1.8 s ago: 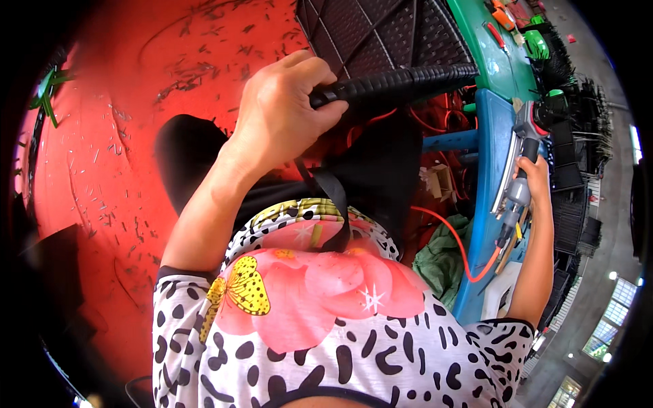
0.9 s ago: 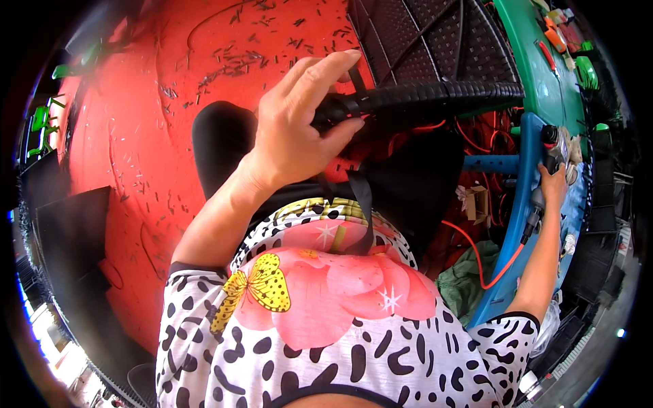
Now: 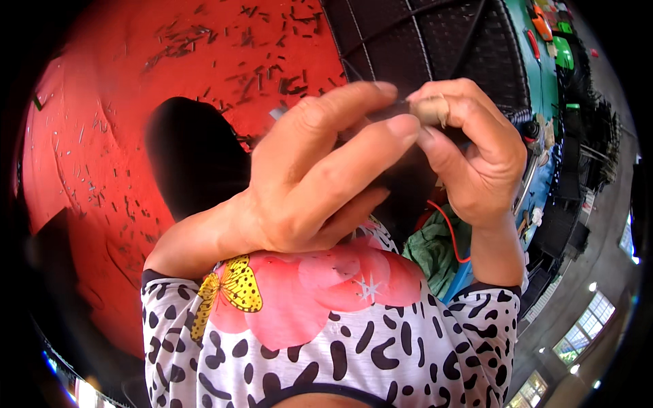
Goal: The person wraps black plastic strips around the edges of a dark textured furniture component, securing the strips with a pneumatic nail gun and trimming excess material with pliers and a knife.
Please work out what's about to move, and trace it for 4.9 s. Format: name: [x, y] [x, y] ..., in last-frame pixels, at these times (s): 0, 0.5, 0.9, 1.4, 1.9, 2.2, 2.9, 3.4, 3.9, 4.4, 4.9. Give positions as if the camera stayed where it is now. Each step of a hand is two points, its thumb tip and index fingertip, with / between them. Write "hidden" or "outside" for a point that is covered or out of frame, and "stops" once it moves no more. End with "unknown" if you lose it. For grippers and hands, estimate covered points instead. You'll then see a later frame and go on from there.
dark woven wicker furniture component: [428, 76] [432, 117] [418, 97] [418, 93] [445, 129] [443, 124] [437, 120] [442, 122] [439, 122] [443, 125] [435, 122]
curved metal knife with ribbon on handle: hidden hidden hidden hidden hidden [537, 224] [422, 192] [418, 190] [393, 178] [414, 184] [385, 173]
black plastic wrapping strip: [400, 107] hidden hidden hidden hidden [374, 129] [386, 132] [385, 134] [378, 132] [384, 133] [377, 131]
left hand: [375, 175]/[402, 116] [340, 131]/[364, 111] [312, 113]/[328, 94] [312, 103]/[324, 83] [369, 137]/[371, 111] [365, 140]/[371, 116] [370, 145]/[379, 119] [368, 148]/[379, 122] [366, 146]/[373, 122] [370, 143]/[376, 122] [358, 139]/[365, 115]
right hand: [419, 129]/[418, 115] [510, 202]/[512, 197] [493, 238]/[515, 231] [505, 244]/[509, 239] [500, 245]/[500, 243] [537, 227]/[533, 222] [433, 221]/[418, 186] [431, 221]/[411, 186] [395, 202]/[378, 173] [418, 206]/[406, 171] [378, 199]/[370, 171]

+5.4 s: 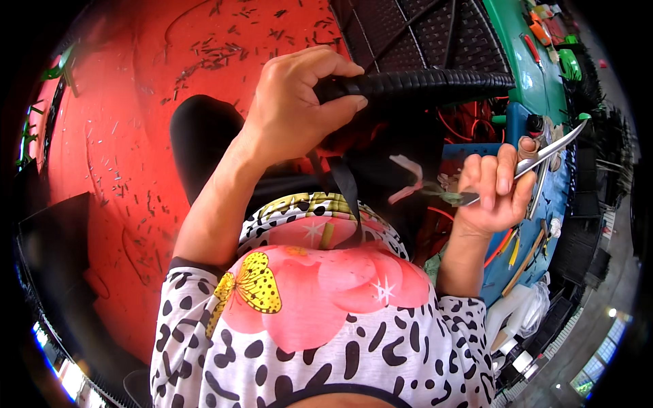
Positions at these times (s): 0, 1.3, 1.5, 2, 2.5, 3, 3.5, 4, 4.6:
dark woven wicker furniture component: [423, 76] [408, 42] [398, 42] [400, 55] [401, 39] [406, 47] [411, 119] [365, 105] [360, 112]
black plastic wrapping strip: [362, 86] [374, 83] [376, 98] [383, 116] [378, 99] [377, 103] [385, 80] [334, 61] [339, 57]
left hand: [349, 98]/[353, 73] [347, 105]/[334, 12] [354, 112]/[334, 15] [366, 128]/[365, 58] [360, 129]/[362, 44] [355, 133]/[367, 66] [412, 135]/[393, 72] [327, 65]/[332, 55] [341, 68]/[331, 60]
right hand: [537, 173]/[525, 131] [380, 112]/[377, 88] [392, 119]/[376, 83] [397, 140]/[413, 137] [401, 134]/[380, 76] [406, 130]/[391, 101] [395, 106]/[382, 82] [354, 83]/[341, 66] [335, 79]/[343, 47]

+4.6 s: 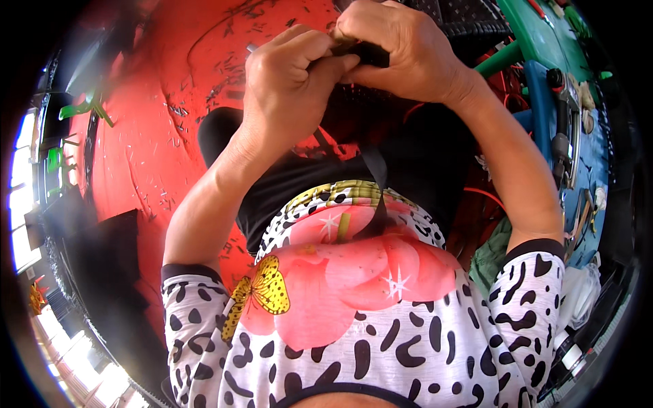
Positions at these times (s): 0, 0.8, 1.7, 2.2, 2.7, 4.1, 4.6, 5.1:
dark woven wicker furniture component: [377, 102] [401, 7] [390, 78] [408, 42] [387, 40] [387, 40] [402, 14] [395, 22]
gray and red pneumatic nail gun: [564, 122] [564, 122] [564, 122] [564, 122] [564, 122] [553, 52] [396, 85] [375, 97]
black plastic wrapping strip: [342, 48] [368, 64] [306, 31] [278, 20] [260, 26] outside outside outside
left hand: [348, 59]/[336, 53] [346, 85]/[350, 26] [332, 49]/[323, 28] [296, 33]/[294, 31] [275, 33]/[268, 39] outside outside outside/[268, 4]
right hand: [343, 72]/[342, 36] [389, 70]/[394, 64] [345, 28]/[340, 11] [577, 174]/[583, 171] [570, 193]/[577, 192] [486, 17]/[510, 7] [376, 135]/[377, 124] [357, 147]/[363, 135]

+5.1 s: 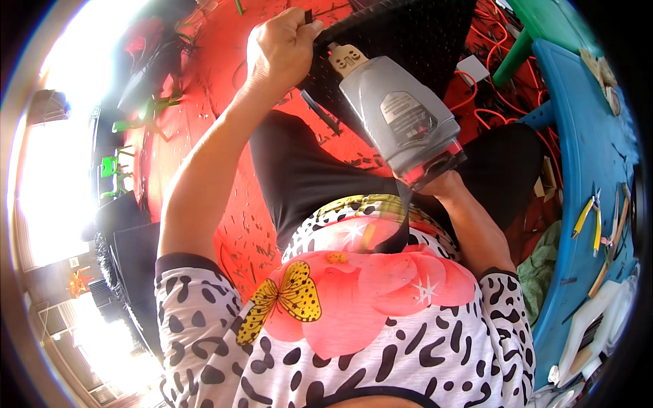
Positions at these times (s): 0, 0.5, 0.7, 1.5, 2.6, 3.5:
dark woven wicker furniture component: [403, 41] [407, 44] [402, 46] [400, 51] stops
gray and red pneumatic nail gun: [398, 114] [390, 122] [382, 127] [367, 137] [376, 133] [380, 139]
black plastic wrapping strip: [308, 16] [309, 20] [304, 24] [301, 26] [297, 29] [291, 30]
left hand: [310, 28]/[290, 39] [310, 33]/[289, 44] [307, 35]/[287, 48] [305, 37]/[287, 50] [302, 36]/[284, 50] [297, 37]/[284, 55]
right hand: [381, 162]/[384, 150] [376, 165]/[377, 144] [373, 172]/[374, 138] [378, 167]/[381, 113] [380, 176]/[383, 114] [378, 177]/[385, 122]

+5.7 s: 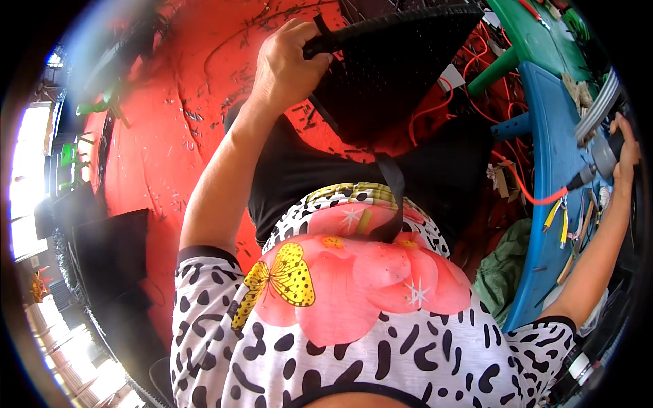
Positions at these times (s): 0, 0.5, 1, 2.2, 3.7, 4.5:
dark woven wicker furniture component: [393, 61] [401, 57] [422, 52] [471, 74] [409, 50] [405, 47]
gray and red pneumatic nail gun: [604, 138] [581, 131] [582, 133] [588, 145] stops
black plastic wrapping strip: [323, 29] [324, 35] [344, 41] [471, 124] hidden hidden
left hand: [327, 52]/[319, 40] [329, 59]/[304, 19] [328, 68]/[311, 23] [393, 126]/[381, 87] [344, 50]/[323, 45] [311, 35]/[311, 21]
right hand: [614, 112]/[612, 114] [569, 130]/[577, 125] [573, 102]/[586, 92] [429, 139]/[426, 118] [397, 104]/[398, 83] [602, 234]/[603, 231]

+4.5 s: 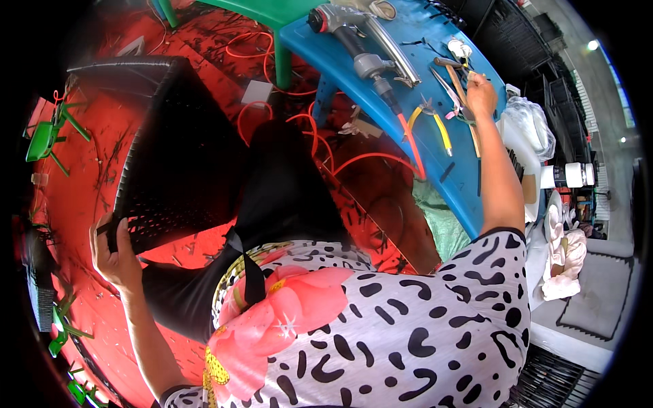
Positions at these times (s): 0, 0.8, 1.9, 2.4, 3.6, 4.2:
dark woven wicker furniture component: [173, 148] [165, 181] [149, 149] [156, 164] [155, 167] [150, 139]
yellow-handled cutting pliers: [428, 119] [426, 110] [114, 242] [97, 246] [455, 64] [349, 177]
left hand: [119, 219]/[111, 211] [129, 234]/[104, 227] [145, 234]/[106, 226] [128, 245]/[119, 231] [209, 259]/[204, 241] [220, 282]/[212, 264]
right hand: [455, 72]/[455, 69] [431, 104]/[442, 103] [200, 187]/[158, 154] [174, 156]/[127, 148] [440, 71]/[460, 56] [116, 231]/[109, 211]

